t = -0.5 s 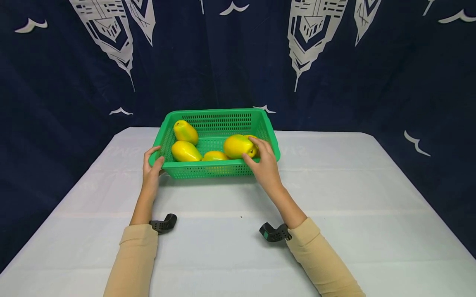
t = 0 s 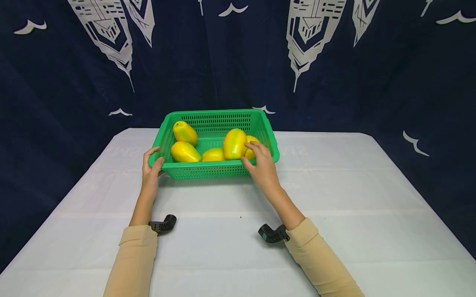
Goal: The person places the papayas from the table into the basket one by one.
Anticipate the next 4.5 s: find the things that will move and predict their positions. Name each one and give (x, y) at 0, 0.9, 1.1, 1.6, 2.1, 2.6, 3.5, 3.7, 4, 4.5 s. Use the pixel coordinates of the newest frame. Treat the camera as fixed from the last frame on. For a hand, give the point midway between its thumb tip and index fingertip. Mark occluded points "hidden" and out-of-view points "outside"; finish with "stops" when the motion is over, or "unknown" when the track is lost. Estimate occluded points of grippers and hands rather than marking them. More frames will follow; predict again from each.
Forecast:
right hand: (248, 151) (250, 148) (251, 146) (255, 143) (266, 136) (290, 129) (307, 134) (305, 139) (307, 143) unknown

